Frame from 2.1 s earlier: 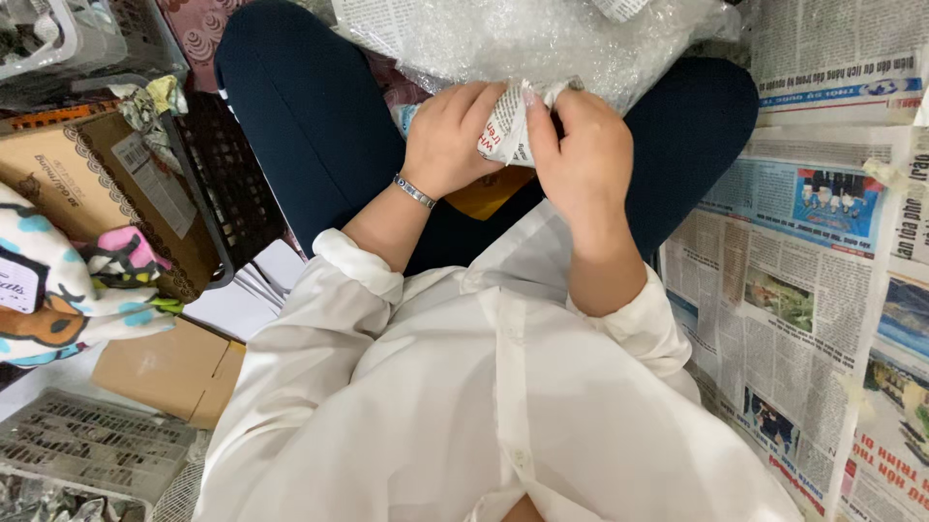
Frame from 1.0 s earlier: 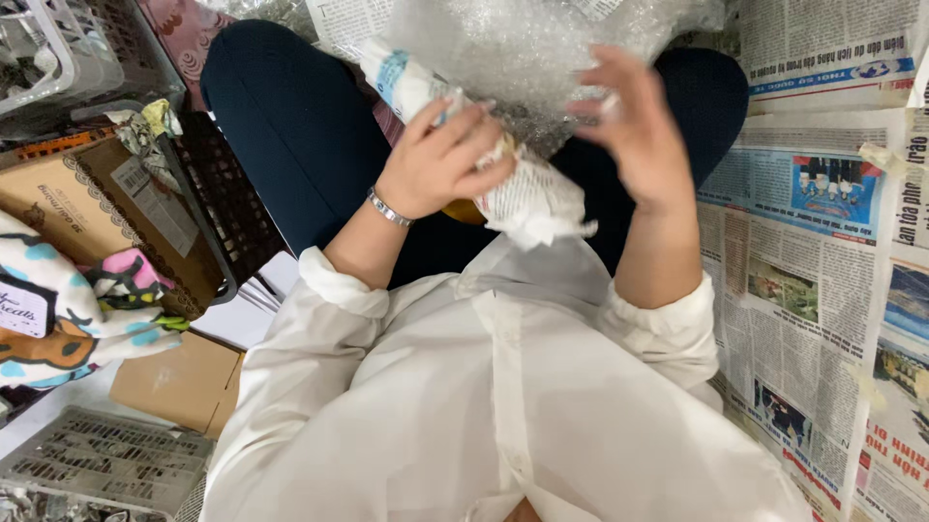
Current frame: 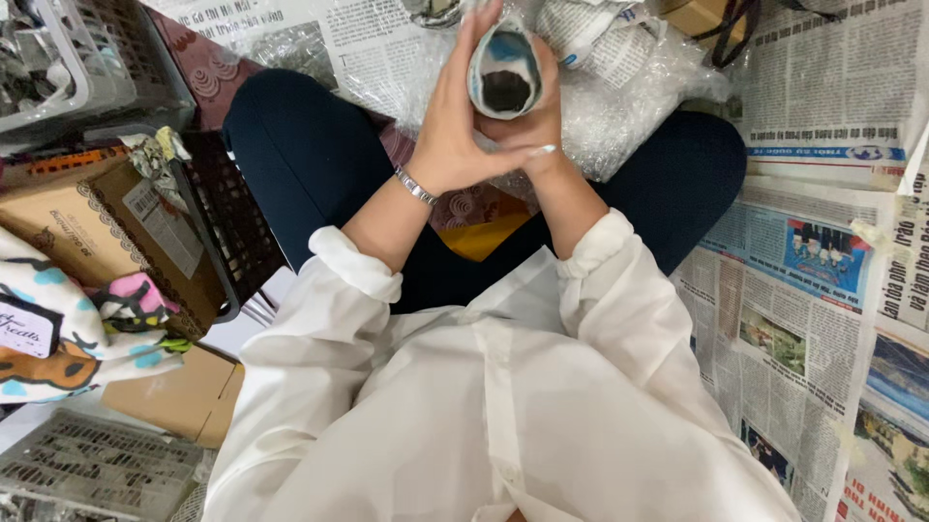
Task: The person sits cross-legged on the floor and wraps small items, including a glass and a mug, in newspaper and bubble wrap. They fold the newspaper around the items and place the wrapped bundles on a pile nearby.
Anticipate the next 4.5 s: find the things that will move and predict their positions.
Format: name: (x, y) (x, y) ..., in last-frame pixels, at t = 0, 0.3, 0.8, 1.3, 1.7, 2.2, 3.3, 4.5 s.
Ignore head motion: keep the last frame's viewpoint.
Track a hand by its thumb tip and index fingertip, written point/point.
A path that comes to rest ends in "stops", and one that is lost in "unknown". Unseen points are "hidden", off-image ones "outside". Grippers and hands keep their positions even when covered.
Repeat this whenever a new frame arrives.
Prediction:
tall glass wrapped in newspaper with red headline: (505, 75) (509, 69) (512, 79) (509, 76) (517, 71) (530, 53) (553, 65) (466, 100)
left hand: (537, 147)/(481, 21) (535, 98)/(504, 23) (538, 104)/(511, 31) (536, 102)/(511, 24) (538, 88)/(502, 17) (536, 89)/(531, 19) (512, 144)/(434, 57) (521, 143)/(497, 101)
right hand: (465, 108)/(512, 36) (548, 114)/(565, 44) (525, 77)/(497, 30) (500, 141)/(514, 69) (515, 71)/(522, 47) (473, 102)/(491, 23) (638, 34)/(645, 19) (556, 102)/(519, 75)

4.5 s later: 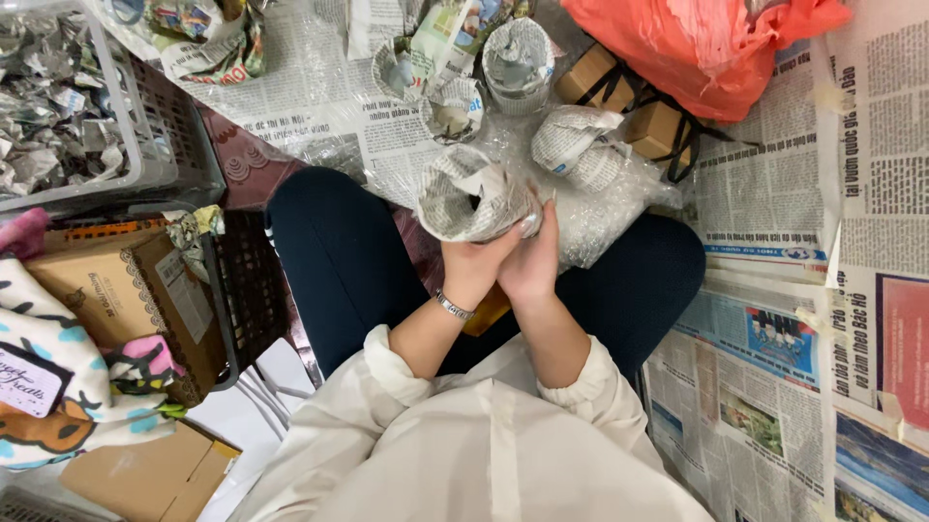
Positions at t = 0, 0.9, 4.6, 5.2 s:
tall glass wrapped in newspaper with red headline: (476, 197) (391, 122) hidden hidden
left hand: (521, 234)/(502, 201) (424, 153)/(361, 106) outside (383, 91)/(395, 83)
right hand: (550, 203)/(520, 181) (526, 213)/(519, 202) (517, 197)/(509, 198) (485, 129)/(481, 125)

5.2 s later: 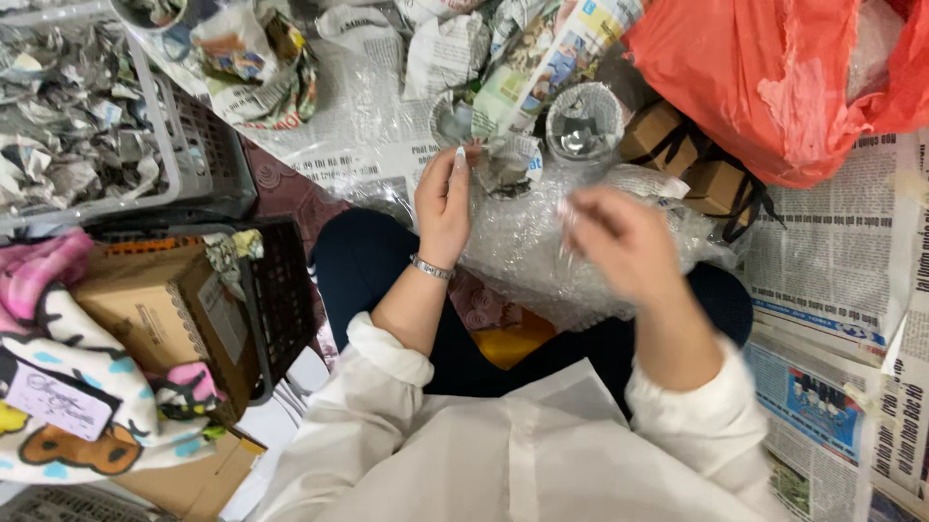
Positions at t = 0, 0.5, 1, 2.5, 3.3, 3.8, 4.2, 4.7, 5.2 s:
amber dish wrapped in colourful newspaper: (254, 67) (254, 67) (254, 67) (464, 215) (565, 262) (543, 249) (562, 264) (550, 275) (549, 278)
left hand: (461, 162)/(473, 152) (457, 134)/(467, 126) (438, 129)/(452, 128) (383, 175)/(438, 160) (550, 276)/(556, 246) (471, 211)/(489, 206) (541, 354)/(538, 332) (520, 357)/(518, 338) (531, 335)/(503, 302)
right hand: (574, 218)/(567, 209) outside outside (469, 270)/(444, 236) (586, 312)/(622, 272) (548, 305)/(580, 279) (515, 344)/(514, 320) (551, 315)/(572, 285) (604, 286)/(604, 286)

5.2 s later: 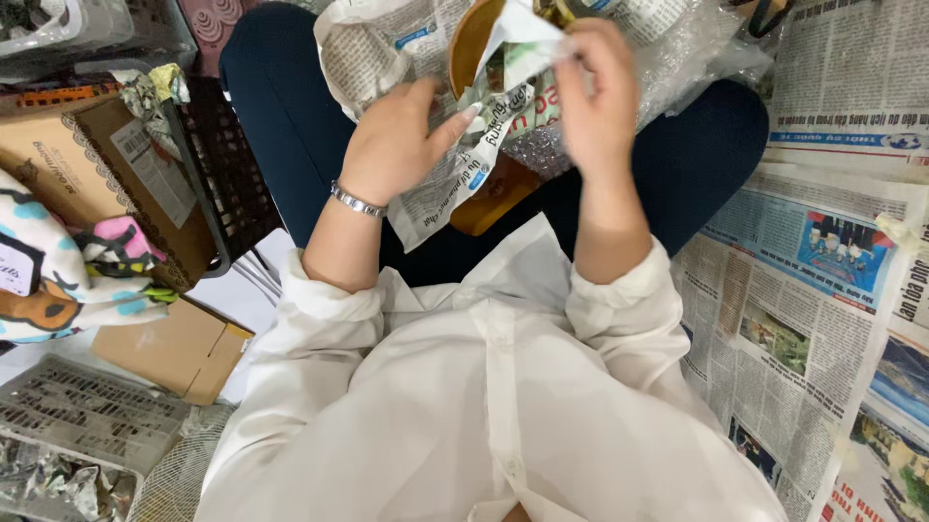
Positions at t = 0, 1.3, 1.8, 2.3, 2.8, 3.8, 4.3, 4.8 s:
amber dish wrapped in colourful newspaper: (501, 70) (505, 69) (500, 59) (506, 62) (502, 62) (506, 57) (515, 62) (521, 56)
left hand: (470, 117)/(439, 86) (471, 191)/(468, 123) (453, 148)/(445, 156) (516, 212)/(531, 192) (471, 125)/(419, 78) (513, 141)/(499, 90) (479, 64)/outside (497, 100)/(509, 70)
right hand: (557, 50)/(557, 51) (508, 120)/(512, 64) (508, 143)/(517, 100) (510, 83)/(527, 67) (499, 157)/(514, 86) (505, 146)/(508, 84) (513, 146)/(501, 106) (512, 150)/(515, 108)

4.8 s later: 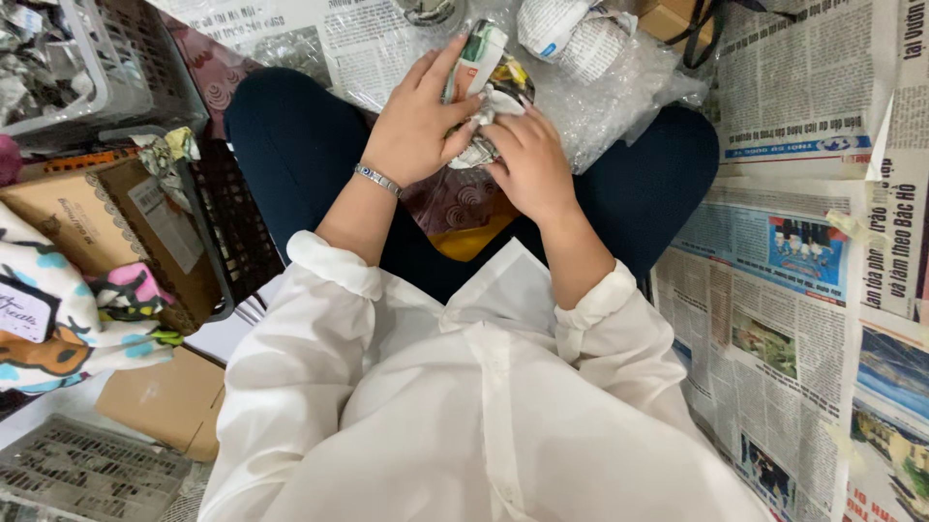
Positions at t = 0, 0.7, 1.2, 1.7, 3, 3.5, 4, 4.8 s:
amber dish wrapped in colourful newspaper: (486, 90) (459, 98) (310, 8) outside (330, 7) (324, 44) stops
crumpled newspaper sheet with blue headline: hidden hidden hidden hidden hidden outside outside (482, 59)
left hand: (469, 128)/(477, 102) (430, 124)/(412, 82) (286, 44)/(232, 10) (308, 26)/outside (299, 7)/outside unknown
right hand: (487, 171)/(485, 134) (470, 158)/(464, 132) (342, 69)/(325, 46) (344, 57)/(330, 40) (354, 52)/(327, 28) (416, 114)/(374, 80) (453, 121)/(445, 72) (483, 121)/(496, 111)

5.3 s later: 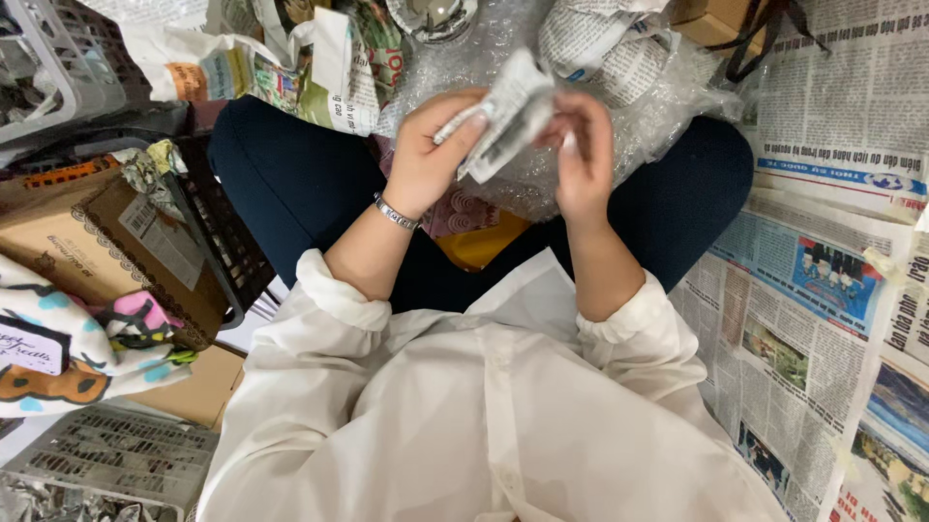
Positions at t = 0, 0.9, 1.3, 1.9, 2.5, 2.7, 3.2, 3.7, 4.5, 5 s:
crumpled newspaper sheet with blue headline: (505, 116) (502, 136) (512, 108) (536, 122) (531, 113) (513, 125) (552, 107) (535, 128) (555, 105) (536, 110)
left hand: (480, 124)/(486, 101) (498, 146)/(496, 137) (497, 148)/(476, 75) (469, 118)/(475, 102) (463, 123)/(470, 110) (473, 111)/(469, 94) (454, 107)/(457, 89) (477, 111)/(469, 60) (475, 111)/(474, 86) (469, 96)/(466, 84)
right hand: (555, 134)/(558, 107) (542, 141)/(552, 92) (547, 150)/(555, 114) (617, 128)/(640, 96) (601, 107)/(662, 62) (568, 123)/(611, 72) (655, 94)/(650, 80) (618, 120)/(620, 112) (659, 92)/(641, 80) (610, 98)/(604, 88)

